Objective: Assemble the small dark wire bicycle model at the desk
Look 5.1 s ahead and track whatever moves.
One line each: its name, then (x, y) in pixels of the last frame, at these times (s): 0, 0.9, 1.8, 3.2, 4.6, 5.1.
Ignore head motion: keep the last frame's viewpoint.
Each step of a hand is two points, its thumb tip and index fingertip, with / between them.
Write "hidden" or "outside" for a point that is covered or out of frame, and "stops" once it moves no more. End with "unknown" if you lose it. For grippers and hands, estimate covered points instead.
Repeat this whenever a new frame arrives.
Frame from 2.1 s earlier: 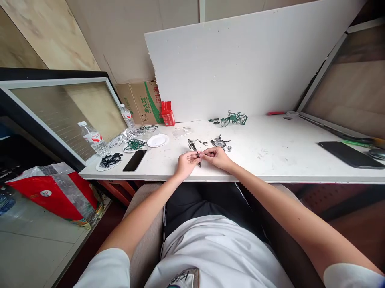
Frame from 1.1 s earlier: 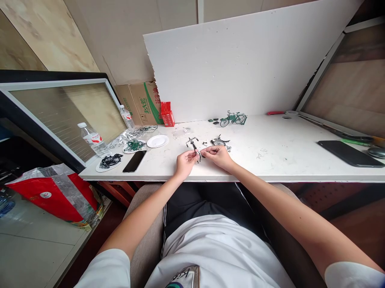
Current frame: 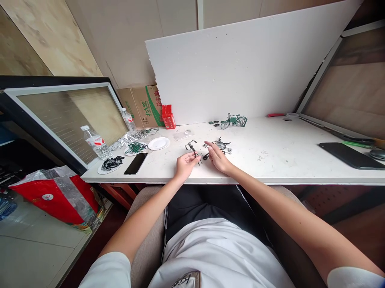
right hand: (211, 147)/(203, 142) (205, 150)/(203, 151) (201, 158)/(199, 156) (201, 156)/(200, 157) stops

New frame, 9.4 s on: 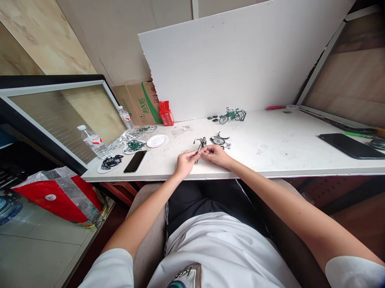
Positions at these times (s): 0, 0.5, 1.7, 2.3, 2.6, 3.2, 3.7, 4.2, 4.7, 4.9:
right hand: (200, 153)/(200, 156) (200, 153)/(200, 156) (205, 143)/(204, 145) (203, 146)/(202, 148) (202, 148)/(202, 150) stops

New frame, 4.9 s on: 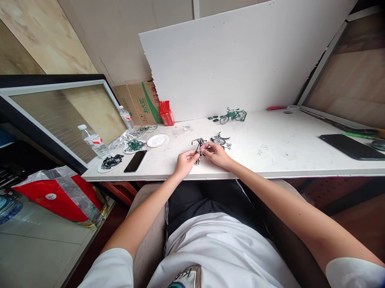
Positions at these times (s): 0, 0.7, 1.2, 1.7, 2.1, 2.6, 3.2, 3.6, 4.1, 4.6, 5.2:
right hand: (202, 149)/(201, 151) (201, 150)/(200, 151) (201, 150)/(200, 152) (201, 151)/(201, 152) (201, 151)/(201, 153) (201, 151)/(202, 153) (201, 152)/(202, 153) (201, 152)/(203, 153) (202, 151)/(203, 156) (209, 143)/(202, 142) (209, 141)/(206, 144)

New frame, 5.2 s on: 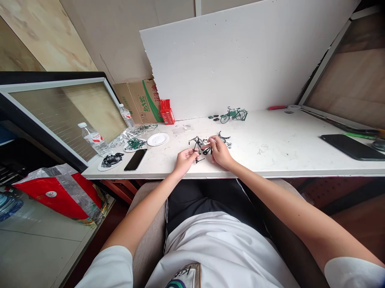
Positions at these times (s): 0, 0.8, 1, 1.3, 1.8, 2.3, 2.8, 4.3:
right hand: (209, 140)/(207, 143) (202, 148)/(204, 155) (203, 146)/(203, 152) (199, 152)/(202, 155) stops

